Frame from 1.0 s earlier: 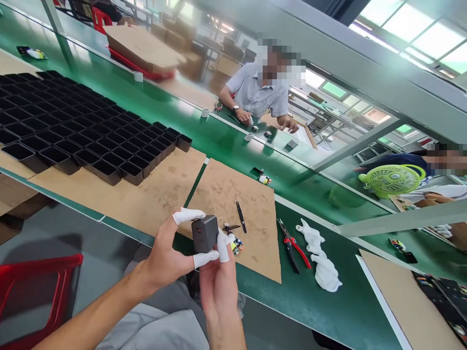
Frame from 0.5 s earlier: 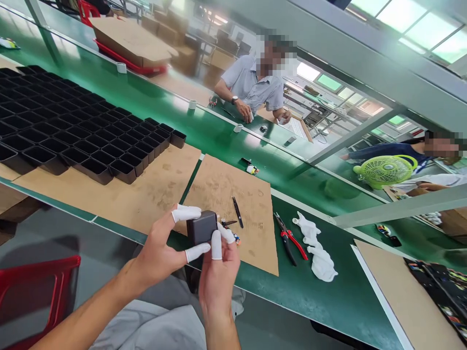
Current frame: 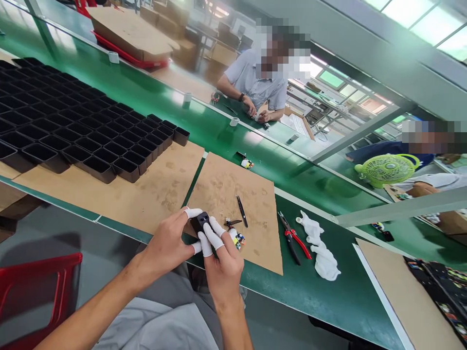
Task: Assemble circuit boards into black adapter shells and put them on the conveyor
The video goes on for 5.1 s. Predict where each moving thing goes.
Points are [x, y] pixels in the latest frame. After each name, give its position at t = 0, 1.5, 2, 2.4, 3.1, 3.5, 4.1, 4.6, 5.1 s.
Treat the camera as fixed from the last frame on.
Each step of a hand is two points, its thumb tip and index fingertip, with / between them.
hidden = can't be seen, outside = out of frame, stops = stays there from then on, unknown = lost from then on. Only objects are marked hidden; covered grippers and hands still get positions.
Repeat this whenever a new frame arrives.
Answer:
black power adapter: [201, 225] [205, 210] [208, 207] [248, 193] [263, 137] [224, 125] stops
black adapter shell: [125, 169] [125, 169] [125, 169] [125, 169] [125, 169] [125, 169] [125, 169] [142, 168] [217, 193]
circuit board with black plug cap: [247, 163] [247, 163] [247, 163] [247, 163] [247, 163] [247, 163] [161, 92] [193, 89] [255, 193]
left hand: [191, 236]/[203, 215] [189, 230]/[195, 211] [181, 226]/[181, 212] [182, 225]/[179, 213] [209, 220]/[211, 207] unknown
right hand: [207, 237]/[201, 224] [211, 239]/[206, 217] [208, 228]/[206, 218] [249, 209]/[243, 207] [255, 147]/[260, 145] [208, 133]/[211, 129] [171, 116]/[176, 115] [201, 119]/[210, 119] [255, 196]/[257, 185]

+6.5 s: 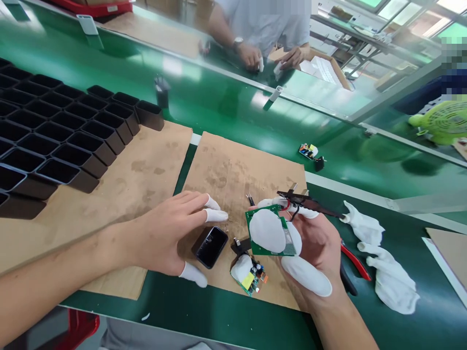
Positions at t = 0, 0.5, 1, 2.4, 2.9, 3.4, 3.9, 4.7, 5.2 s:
black adapter shell: [210, 246] [207, 245] [204, 242] [212, 235] [212, 234] [207, 226] [211, 232] [260, 210] [229, 218]
circuit board with black plug cap: [271, 231] [235, 252] [225, 250] [218, 232] [217, 233] [214, 226] [215, 229] [269, 180] [246, 202]
left hand: [209, 276]/[216, 232] [215, 252]/[221, 229] [217, 254]/[219, 226] [224, 260]/[217, 220] [222, 251]/[214, 221] [212, 241]/[211, 212] [222, 241]/[218, 217] [218, 231]/[205, 197] [216, 234]/[210, 206]
right hand: [274, 260]/[280, 202] [230, 295]/[246, 234] [214, 285]/[239, 236] [211, 259]/[230, 220] [209, 259]/[220, 237] [216, 254]/[206, 252] [218, 251]/[215, 234] [281, 216]/[283, 211] unknown

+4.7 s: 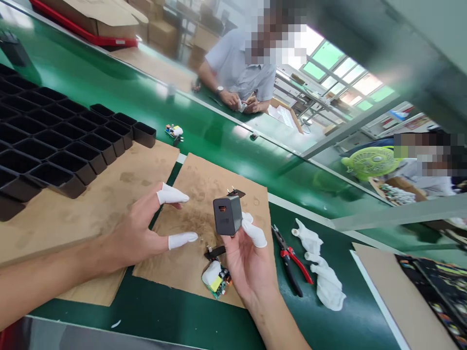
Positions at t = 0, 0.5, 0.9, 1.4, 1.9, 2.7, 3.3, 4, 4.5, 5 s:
black adapter shell: [227, 215] [204, 221] [186, 226] [187, 242] [185, 244] [182, 252] [182, 252] [184, 253] [182, 247] [185, 249]
circuit board with black plug cap: [236, 194] [219, 211] [204, 225] [208, 244] [207, 246] [206, 253] [204, 257] [204, 261] [201, 252] [205, 253]
left hand: [194, 231]/[186, 203] [192, 235]/[190, 210] [195, 242]/[199, 214] [194, 265]/[202, 230] [189, 268]/[201, 231] [185, 279]/[198, 235] [186, 281]/[197, 240] [188, 285]/[196, 239] [185, 274]/[196, 232] [185, 275]/[195, 231]

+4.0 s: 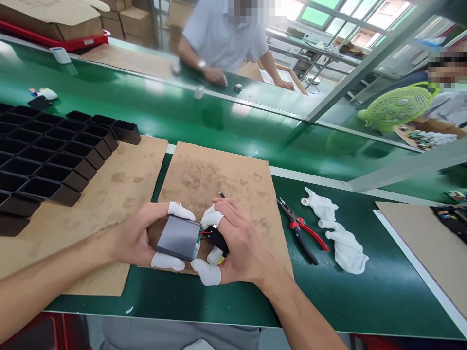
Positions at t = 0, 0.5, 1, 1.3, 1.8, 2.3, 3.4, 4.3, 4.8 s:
black adapter shell: [178, 238] [177, 233] [181, 235] [167, 226] [176, 212] [181, 217] [186, 221] [191, 213] [193, 206]
circuit board with black plug cap: [200, 243] [198, 236] [202, 236] [200, 229] [210, 218] [222, 198] [219, 191] [238, 190] [234, 192]
left hand: [185, 268]/[191, 224] [184, 258]/[189, 217] [185, 259]/[188, 216] [177, 250]/[179, 207] [174, 225]/[177, 201] [175, 229]/[182, 207] [179, 230]/[186, 211] [183, 229]/[188, 202] [185, 226]/[191, 196]
right hand: [201, 254]/[205, 237] [200, 246]/[199, 233] [200, 248]/[203, 232] [215, 245]/[212, 230] [220, 231]/[223, 219] [236, 196]/[242, 211] [210, 193]/[224, 189] [224, 194]/[234, 189] unknown

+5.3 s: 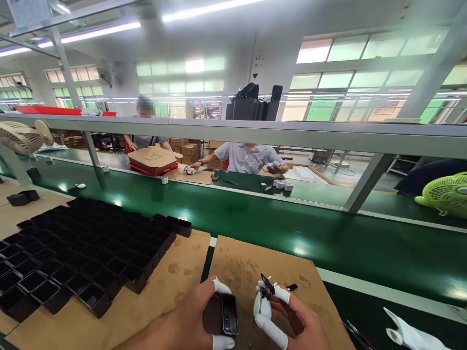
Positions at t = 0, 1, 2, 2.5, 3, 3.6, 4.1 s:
black adapter shell: [228, 314] [247, 335] [239, 335] stops
circuit board with black plug cap: [263, 305] [285, 327] [257, 340] [251, 338] [250, 335] stops
left hand: outside/[229, 302] outside/[243, 304] outside/[252, 306] outside/[251, 308] outside/[250, 308] outside/[251, 313] outside/[251, 315]
right hand: [252, 314]/[260, 291] [292, 343]/[286, 294] outside/[259, 314] outside/[251, 316] outside/[251, 309] outside/[249, 309] outside/[248, 309]

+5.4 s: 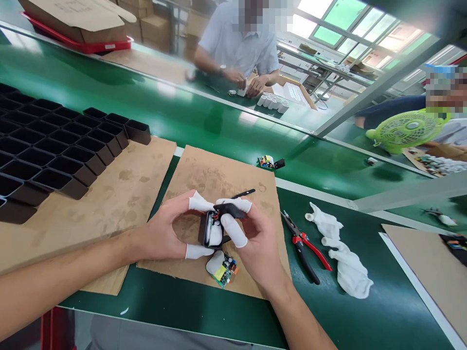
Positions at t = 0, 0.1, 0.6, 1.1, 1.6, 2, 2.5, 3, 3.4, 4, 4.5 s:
black adapter shell: [209, 229] [209, 230] [207, 231] [208, 221] [203, 210] [199, 209] [256, 253] outside [191, 294] [167, 248] [170, 255]
circuit board with black plug cap: [215, 231] [215, 232] [211, 233] [209, 222] [206, 210] [206, 206] [268, 217] [266, 341] [226, 263] [177, 246] [178, 256]
left hand: [213, 250]/[218, 217] [212, 247]/[219, 218] [208, 242]/[220, 216] [210, 237]/[210, 207] [212, 227]/[200, 204] [207, 219]/[203, 196] [255, 289]/[253, 240] unknown
right hand: [218, 213]/[215, 207] [219, 213]/[214, 212] [203, 239]/[210, 204] [227, 216]/[223, 206] [210, 226]/[211, 208] [210, 228]/[201, 215] [276, 248]/[246, 231] [248, 337]/[206, 295] [206, 304]/[219, 278] [178, 263]/[174, 246] [186, 265]/[199, 227]

